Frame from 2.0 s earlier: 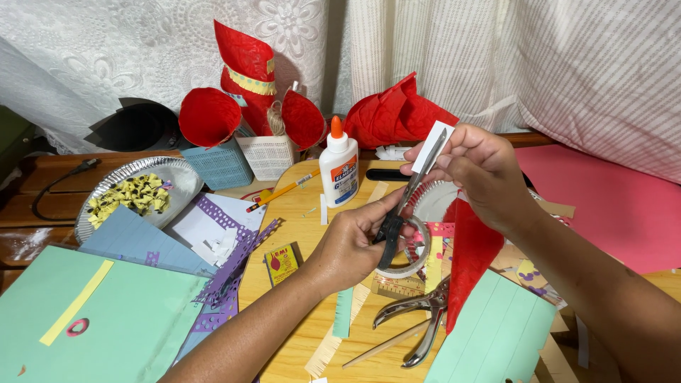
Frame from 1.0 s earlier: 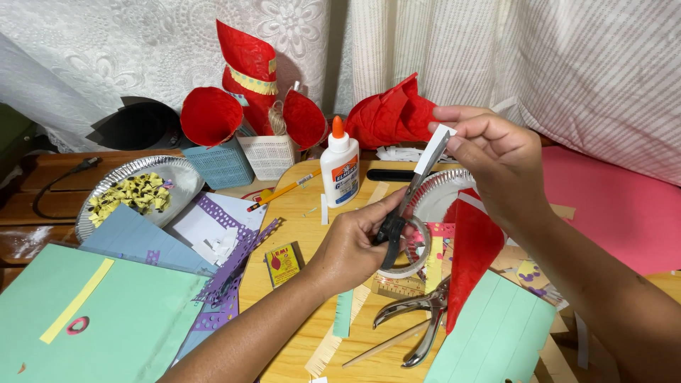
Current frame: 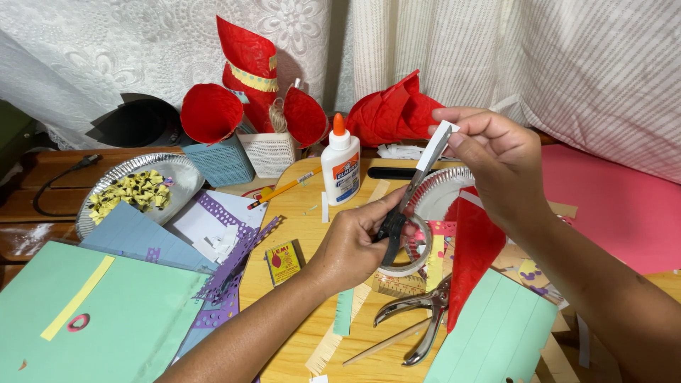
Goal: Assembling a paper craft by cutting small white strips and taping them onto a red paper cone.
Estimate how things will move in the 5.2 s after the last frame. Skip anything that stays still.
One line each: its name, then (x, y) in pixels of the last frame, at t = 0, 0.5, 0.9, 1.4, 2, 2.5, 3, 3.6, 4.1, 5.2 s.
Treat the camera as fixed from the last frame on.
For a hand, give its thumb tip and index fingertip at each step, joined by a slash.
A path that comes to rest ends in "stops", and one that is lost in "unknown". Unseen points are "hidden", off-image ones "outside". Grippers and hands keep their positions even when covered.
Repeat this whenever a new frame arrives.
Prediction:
black-handled scissors: (403, 201) (405, 201) (406, 201) (406, 202) (408, 203) (405, 203) (360, 172) (419, 155) (413, 150) (387, 161)
white tape strip: (437, 146) (439, 146) (439, 145) (438, 149) (436, 150) (434, 149) (447, 180) (426, 204) hidden (468, 106)
left hand: (408, 243)/(410, 192) (413, 243)/(416, 193) (412, 242)/(416, 192) (410, 245)/(412, 192) (416, 252)/(416, 181) (417, 254)/(416, 184) (390, 206)/(366, 162) (407, 193)/(413, 125) (415, 184)/(418, 147) (394, 216)/(395, 146)
right hand: (454, 134)/(452, 141) (454, 136)/(452, 142) (455, 136)/(452, 142) (453, 139)/(450, 146) (453, 140)/(452, 148) (454, 142)/(451, 146) (466, 149)/(448, 168) (441, 183)/(428, 200) (437, 172)/(419, 151) (457, 134)/(451, 131)

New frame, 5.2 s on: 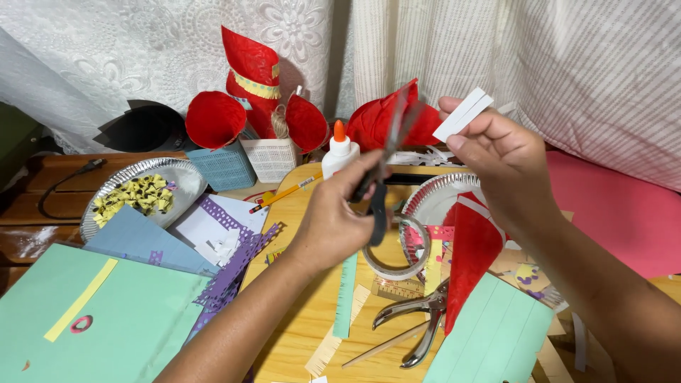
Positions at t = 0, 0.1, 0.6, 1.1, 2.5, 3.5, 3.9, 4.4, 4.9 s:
black-handled scissors: (385, 167) (400, 176) (408, 180) (407, 184) (409, 185) (404, 184) (380, 192) (384, 229) (380, 233)
white tape strip: (463, 115) (466, 111) (449, 130) (444, 137) (447, 139) (452, 136) (487, 106) (432, 140) (425, 138)
narrow white tape offcut: hidden hidden hidden hidden (436, 134) (426, 125) (409, 148) (420, 194) (413, 201)
left hand: (392, 221)/(392, 153) (392, 224)/(407, 166) (391, 232)/(407, 168) (392, 233)/(406, 167) (394, 226)/(409, 176) (407, 223)/(409, 168) (369, 233)/(364, 199) (352, 261)/(357, 246) (400, 157)/(397, 140)
right hand: (452, 141)/(446, 138) (458, 140)/(449, 136) (442, 156)/(435, 150) (432, 162)/(426, 154) (435, 160)/(429, 162) (433, 153)/(433, 157) (466, 132)/(468, 129) (433, 176)/(420, 162) (419, 184)/(407, 152)

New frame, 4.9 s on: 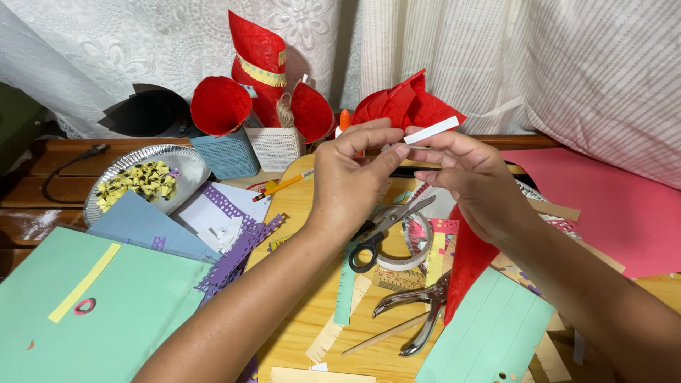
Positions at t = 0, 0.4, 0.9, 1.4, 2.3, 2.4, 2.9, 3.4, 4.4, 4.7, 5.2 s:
white tape strip: (431, 131) (427, 138) (416, 141) (415, 174) (413, 199) (413, 197) (410, 193) stops
red paper cone with white trim: (470, 252) (470, 252) (470, 252) (485, 235) (466, 228) (466, 227) (461, 223) (459, 223) stops
left hand: (405, 149)/(403, 132) (400, 147)/(401, 147) (387, 151)/(387, 156) (390, 175)/(385, 180) (393, 200)/(376, 205) (394, 197)/(375, 203) (391, 195)/(372, 201) (389, 195)/(375, 200) (390, 197)/(376, 201) (391, 192)/(375, 198) (387, 189)/(382, 190)
right hand: (423, 177)/(412, 145) (435, 178)/(411, 150) (466, 152)/(472, 153) (468, 203)/(443, 168) (436, 204)/(413, 143) (437, 203)/(414, 141) (432, 205)/(413, 136) (430, 204)/(411, 137) (427, 200)/(413, 137) (429, 197)/(416, 132) (433, 196)/(420, 130)

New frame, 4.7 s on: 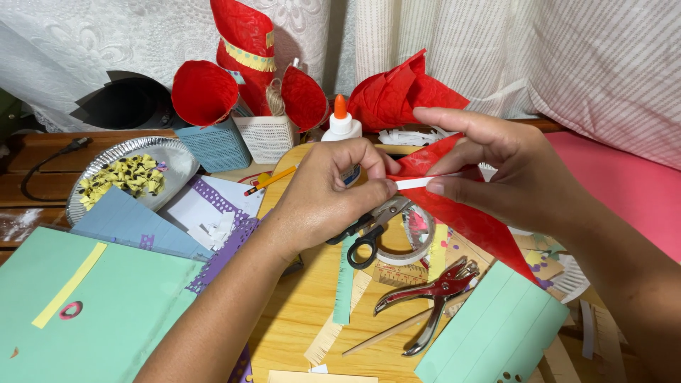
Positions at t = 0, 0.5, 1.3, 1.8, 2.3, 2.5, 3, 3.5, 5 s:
white tape strip: (412, 184) (412, 180) (414, 183) (406, 183) (402, 188) (397, 197) (410, 192) (409, 188) (408, 184)
red paper cone with white trim: (470, 218) (471, 216) (460, 229) (449, 229) (447, 227) (445, 239) (435, 235) (438, 233) (427, 236)
left hand: (392, 184)/(375, 191) (388, 180)/(382, 182) (395, 176)/(384, 179) (393, 182)/(373, 176) (381, 152)/(381, 151) (421, 210)/(399, 202) (399, 195)/(390, 195) (386, 182)/(390, 190) (378, 153)/(390, 173)
right hand: (433, 189)/(418, 117) (437, 187)/(423, 115) (433, 191)/(432, 120) (426, 193)/(419, 135) (430, 194)/(423, 122) (421, 203)/(410, 115) (433, 198)/(410, 107) (433, 193)/(409, 115) (429, 191)/(442, 202)

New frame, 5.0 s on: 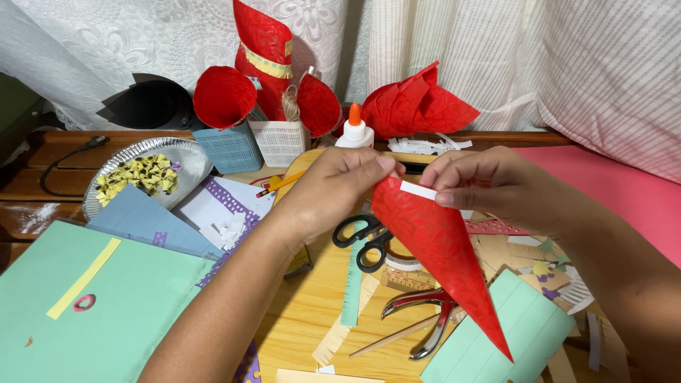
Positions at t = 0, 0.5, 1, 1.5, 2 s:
white tape strip: (419, 190) (424, 193) (550, 113) (531, 122) (521, 129)
red paper cone with white trim: (438, 242) (442, 243) (561, 187) (560, 187) (555, 193)
left hand: (392, 159)/(403, 180) (407, 186)/(403, 191) (398, 183)/(399, 193) (420, 203)/(415, 209) (417, 193)/(411, 204)
right hand: (440, 198)/(453, 210) (441, 202)/(444, 214) (551, 126)/(538, 131) (529, 139)/(517, 139) (519, 142)/(509, 147)

